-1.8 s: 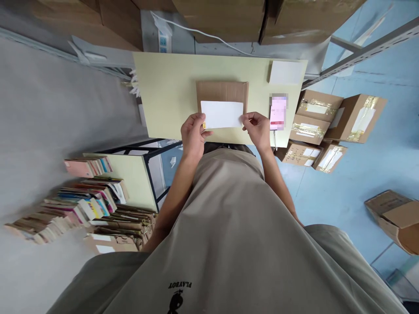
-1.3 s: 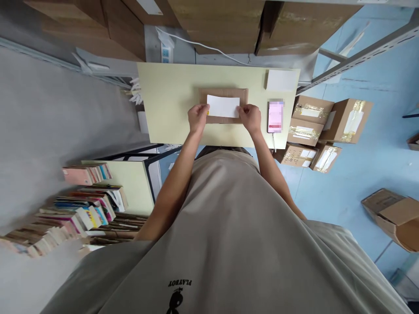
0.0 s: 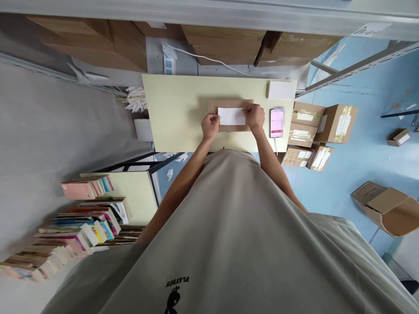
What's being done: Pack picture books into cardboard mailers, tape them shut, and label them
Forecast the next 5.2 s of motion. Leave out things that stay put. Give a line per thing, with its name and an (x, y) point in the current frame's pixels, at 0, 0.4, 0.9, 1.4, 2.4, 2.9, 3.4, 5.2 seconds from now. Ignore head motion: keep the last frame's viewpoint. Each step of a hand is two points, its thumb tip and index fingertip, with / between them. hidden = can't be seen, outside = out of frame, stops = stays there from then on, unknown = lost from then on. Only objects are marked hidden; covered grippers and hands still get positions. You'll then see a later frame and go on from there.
white shipping label: (232, 116) (230, 116) (226, 116) (224, 118) (228, 115) (231, 119) (229, 133) (325, 130)
brown cardboard mailer box: (230, 115) (230, 115) (230, 115) (230, 115) (230, 115) (230, 115) (229, 133) (321, 133)
left hand: (219, 115)/(218, 117) (220, 115)/(218, 118) (218, 117)/(219, 118) (218, 119)/(217, 119) (216, 128)/(212, 120) (204, 133)/(202, 124) (208, 134)/(206, 129) (303, 152)/(305, 150)
right hand: (245, 111)/(244, 112) (234, 110)/(237, 112) (229, 109)/(227, 111) (223, 112)/(223, 114) (218, 126)/(223, 122) (257, 129)/(256, 130) (249, 136)/(250, 135) unknown

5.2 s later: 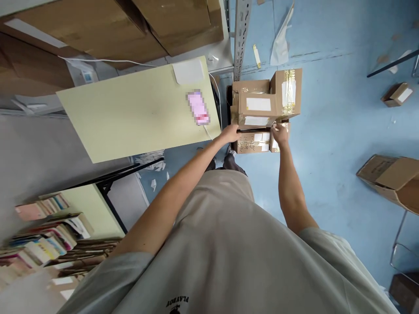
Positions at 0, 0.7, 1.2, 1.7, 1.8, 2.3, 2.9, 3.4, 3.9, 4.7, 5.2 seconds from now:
white shipping label: (259, 104) (256, 117) stops
left hand: (241, 135)/(241, 133) (199, 156)/(203, 150) (73, 202)/(90, 187) (16, 254)/(41, 237) (5, 263)/(31, 245) outside/(8, 283) outside outside outside outside outside/(26, 175)

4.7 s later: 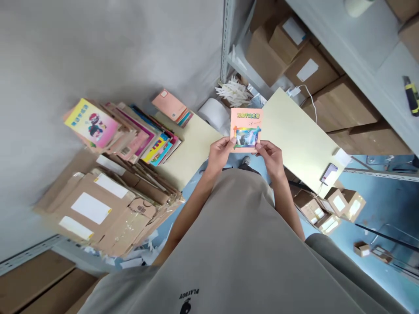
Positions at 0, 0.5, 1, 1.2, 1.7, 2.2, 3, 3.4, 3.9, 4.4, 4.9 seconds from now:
peach picture book with waterfall cover: (245, 130) (317, 123) (335, 125) (344, 126) (338, 129) (341, 123) (335, 127) (338, 123) (341, 129) (343, 128) (340, 129)
left hand: (239, 137)/(236, 144) (310, 129)/(297, 134) (334, 137)/(323, 137) (334, 134)/(325, 129) (332, 129)/(316, 130) (335, 142)/(331, 140) (329, 125)/(314, 125) (331, 125)/(317, 122) (332, 127)/(320, 127) (337, 116)/(323, 121) (333, 116)/(319, 123)
right hand: (256, 144)/(254, 144) (325, 137)/(312, 139) (332, 132)/(321, 130) (346, 129)/(328, 134) (344, 131)/(326, 133) (342, 129)/(327, 130) (347, 129)/(328, 129) (349, 129)/(332, 125) (347, 132)/(338, 134) (368, 128)/(340, 127) (365, 127)/(338, 130)

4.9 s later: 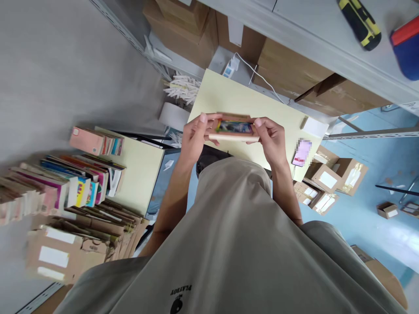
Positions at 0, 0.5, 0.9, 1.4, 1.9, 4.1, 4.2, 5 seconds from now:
peach picture book with waterfall cover: (232, 127) (230, 120) (228, 109) (217, 116) (211, 95) hidden hidden (214, 99)
white translucent foam wrap sheet: hidden hidden hidden hidden (185, 107) (175, 118) (176, 116) (151, 96)
left hand: (212, 114)/(218, 120) (214, 121)/(213, 108) (211, 109)/(212, 103) (210, 117)/(211, 116) (184, 117)/(185, 115) unknown
right hand: (256, 118)/(244, 123) (250, 125)/(243, 112) (245, 114)/(239, 106) (224, 116)/(223, 110) (204, 102)/(206, 103) (178, 117)/(182, 112) (178, 111)/(180, 108) (144, 69)/(156, 50)

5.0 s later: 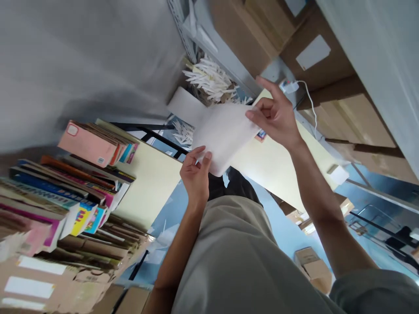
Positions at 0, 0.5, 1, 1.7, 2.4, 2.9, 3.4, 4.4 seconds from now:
peach picture book with waterfall cover: (261, 134) (261, 134) (261, 134) (261, 134) (261, 134) (261, 124) (279, 125) (286, 178)
white translucent foam wrap sheet: (224, 133) (286, 180) (284, 174) (266, 164) (266, 163) (268, 166) (264, 164) (265, 162)
left hand: (209, 150)/(204, 148) (274, 189)/(265, 182) (277, 177)/(260, 160) (259, 171)/(253, 149) (252, 150)/(249, 134) (252, 123)/(250, 117) (268, 117)/(267, 116) (275, 172)/(272, 173)
right hand: (243, 114)/(251, 80) (312, 191)/(317, 160) (319, 180)/(320, 167) (282, 178)/(283, 174) (255, 140)/(253, 150) (257, 138)/(254, 150) (266, 159)/(264, 162) (292, 185)/(291, 185)

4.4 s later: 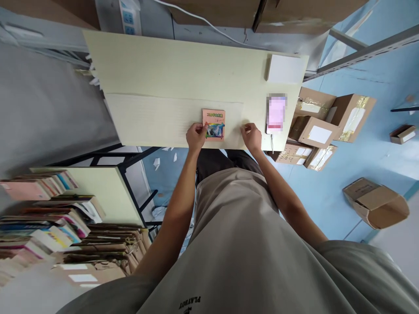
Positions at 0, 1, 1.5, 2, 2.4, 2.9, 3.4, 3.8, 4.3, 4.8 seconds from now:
peach picture book with waterfall cover: (213, 125) (208, 123) (210, 124) (207, 119) (201, 123) (186, 122) (190, 117) (186, 123) (170, 125) (170, 125)
white translucent foam wrap sheet: (177, 121) (168, 118) (165, 118) (157, 117) (145, 120) (147, 121) (149, 118) (145, 121) (95, 131) (95, 131)
left hand: (206, 125)/(203, 128) (210, 133)/(210, 133) (205, 132)/(204, 130) (218, 132)/(217, 124) (204, 132)/(206, 130) (189, 136)/(193, 139) unknown
right hand: (241, 127)/(242, 127) (208, 125)/(212, 129) (215, 109)/(220, 114) (212, 115)/(211, 107) (207, 118)/(205, 113) unknown

